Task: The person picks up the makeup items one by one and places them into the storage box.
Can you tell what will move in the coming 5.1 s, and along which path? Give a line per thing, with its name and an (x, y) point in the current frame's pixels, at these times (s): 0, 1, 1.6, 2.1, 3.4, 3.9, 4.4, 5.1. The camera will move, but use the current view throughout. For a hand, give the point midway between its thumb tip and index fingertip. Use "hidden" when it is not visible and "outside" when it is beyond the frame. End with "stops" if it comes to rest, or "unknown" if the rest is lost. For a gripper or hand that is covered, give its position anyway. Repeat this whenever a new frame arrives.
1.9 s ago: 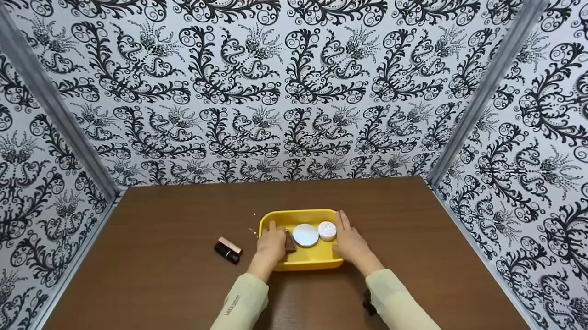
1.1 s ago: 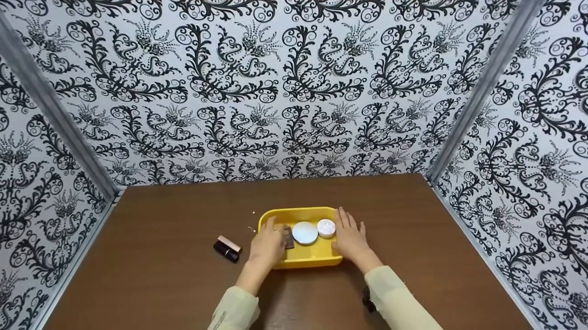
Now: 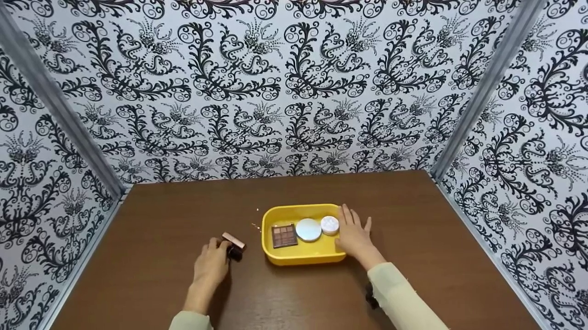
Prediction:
black lipstick tube: (231, 252) (239, 267) (242, 256) (253, 246) (265, 243) (280, 240) (294, 237) (306, 241)
left hand: (229, 254) (237, 264) (241, 260) (251, 250) (265, 246) (280, 242) (294, 241) (302, 246)

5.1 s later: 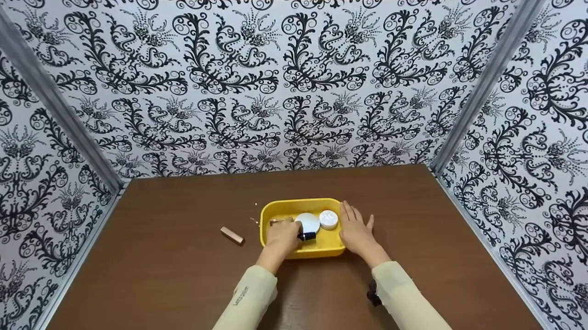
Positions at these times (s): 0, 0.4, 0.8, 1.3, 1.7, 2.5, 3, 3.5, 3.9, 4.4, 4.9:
black lipstick tube: (304, 236) (309, 240) (311, 238) (315, 237) (324, 236) (328, 247) stops
left hand: (301, 241) (301, 243) (303, 239) (307, 236) (319, 240) (315, 228) (275, 219) (242, 236) (233, 239) (230, 239) (231, 234)

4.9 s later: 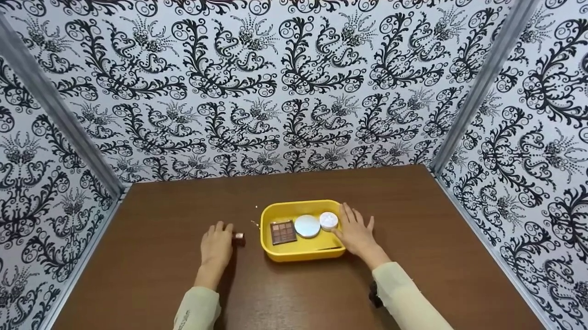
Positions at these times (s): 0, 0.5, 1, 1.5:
rose-gold lipstick tube: (236, 236) (244, 221) (274, 217) (298, 228)
left hand: (232, 237) (239, 227) (268, 219) (296, 233)

